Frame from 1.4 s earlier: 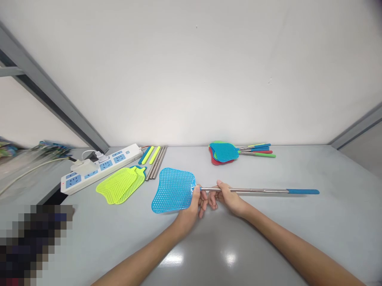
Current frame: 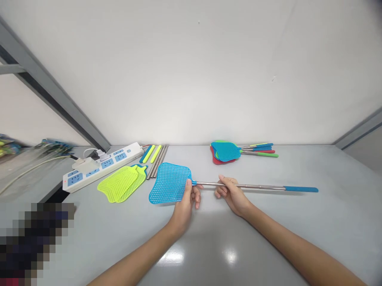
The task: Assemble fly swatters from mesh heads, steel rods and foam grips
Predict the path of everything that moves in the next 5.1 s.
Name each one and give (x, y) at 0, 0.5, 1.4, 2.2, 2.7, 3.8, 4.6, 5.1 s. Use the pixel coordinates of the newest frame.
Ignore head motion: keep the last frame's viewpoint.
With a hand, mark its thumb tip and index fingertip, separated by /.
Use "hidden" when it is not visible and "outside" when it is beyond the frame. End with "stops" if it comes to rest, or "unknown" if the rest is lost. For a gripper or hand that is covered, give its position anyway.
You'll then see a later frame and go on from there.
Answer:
blue fly swatter with steel rod and blue grip: (232, 185) (222, 178) (220, 176) (204, 182) (188, 202) (186, 187) (187, 183) (189, 186)
left hand: (190, 180)/(202, 189) (181, 176)/(192, 181) (182, 175)/(190, 178) (192, 179)/(195, 185) (207, 192)/(206, 207) (195, 181)/(187, 195) (191, 177)/(182, 191) (191, 180)/(184, 196)
right hand: (221, 176)/(228, 191) (240, 165)/(242, 181) (237, 165)/(239, 179) (221, 175)/(225, 192) (210, 188)/(220, 207) (222, 173)/(235, 183) (234, 163)/(244, 177) (234, 165)/(241, 180)

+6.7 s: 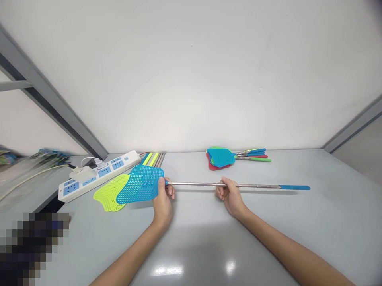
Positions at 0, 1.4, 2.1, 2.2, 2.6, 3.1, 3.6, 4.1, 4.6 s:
blue fly swatter with steel rod and blue grip: (210, 184) (210, 191) (211, 191) (211, 192) (214, 193) (214, 194) (211, 190) (214, 185) (213, 185)
left hand: (164, 178)/(169, 183) (161, 188)/(173, 193) (165, 189)/(177, 192) (167, 189)/(178, 193) (171, 191)/(182, 195) (170, 192)/(181, 197) (167, 183)/(172, 188) (170, 177)/(176, 189) (174, 179)/(174, 196)
right hand: (223, 178)/(223, 195) (219, 183)/(212, 205) (219, 183)/(211, 205) (219, 184)/(211, 205) (218, 185)/(209, 207) (219, 183)/(208, 206) (215, 183)/(214, 197) (227, 176)/(223, 191) (225, 178)/(226, 195)

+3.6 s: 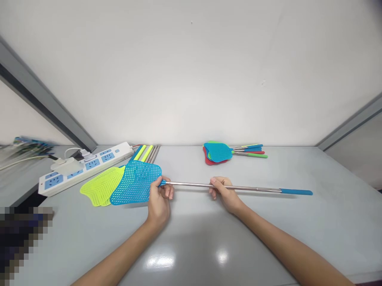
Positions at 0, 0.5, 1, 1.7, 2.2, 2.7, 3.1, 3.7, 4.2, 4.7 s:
blue fly swatter with steel rod and blue grip: (208, 185) (210, 181) (209, 181) (209, 183) (211, 184) (211, 183) (210, 179) (211, 179) (215, 181) (220, 181)
left hand: (161, 178)/(166, 183) (165, 171)/(171, 184) (168, 174)/(169, 192) (168, 178)/(168, 198) (171, 180)/(171, 201) (181, 185)/(177, 202) (172, 177)/(176, 195) (176, 175)/(184, 178) (182, 178)/(183, 179) (182, 178)/(182, 182)
right hand: (211, 179)/(210, 193) (224, 171)/(220, 186) (221, 173)/(223, 191) (221, 175)/(224, 192) (220, 176)/(222, 193) (221, 171)/(222, 187) (219, 172)/(218, 187) (219, 172)/(219, 182) stops

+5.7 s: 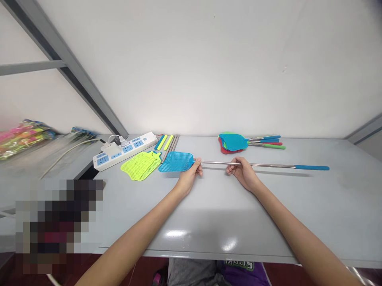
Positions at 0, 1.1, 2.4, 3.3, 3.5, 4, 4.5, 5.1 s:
left hand: (201, 159)/(200, 165) (193, 155)/(200, 162) (189, 157)/(200, 164) (189, 157)/(200, 165) (190, 158)/(200, 165) (192, 158)/(201, 166) (226, 187)/(236, 201) (212, 182)/(212, 187)
right hand: (237, 157)/(236, 167) (236, 157)/(233, 167) (245, 155)/(246, 167) (243, 156)/(243, 164) (242, 156)/(242, 163) (245, 156)/(244, 163) (250, 152)/(245, 156) (262, 149)/(253, 159)

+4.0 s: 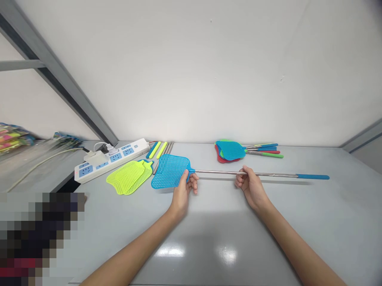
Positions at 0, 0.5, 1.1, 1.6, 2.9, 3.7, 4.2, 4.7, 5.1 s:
blue fly swatter with steel rod and blue grip: (235, 172) (240, 172) (241, 179) (242, 183) (244, 185) (245, 184) (244, 180) (248, 183) (242, 181)
left hand: (187, 170)/(197, 179) (226, 209)/(237, 225) (209, 197)/(209, 203) (212, 200)/(207, 210) (215, 198)/(209, 212) (214, 196)/(208, 207) (214, 194)/(207, 204) (217, 201)/(211, 212) (215, 199)/(207, 209)
right hand: (244, 167)/(243, 175) (249, 163)/(244, 168) (263, 160)/(253, 171) (261, 163)/(266, 178) (260, 167)/(263, 184) (255, 168)/(258, 185) (256, 165)/(258, 176) (256, 163)/(260, 177) (251, 161)/(253, 174)

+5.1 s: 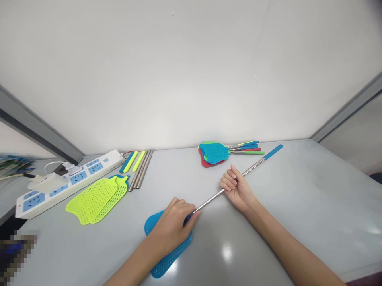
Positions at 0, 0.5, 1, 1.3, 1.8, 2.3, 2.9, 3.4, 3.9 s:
right hand: (234, 166)/(236, 179) (242, 164)/(245, 177) (239, 169)/(245, 184) (239, 172)/(245, 188) (232, 178)/(238, 195) (228, 174)/(235, 190) (228, 171)/(230, 183) (226, 171)/(229, 182) (226, 170)/(228, 179)

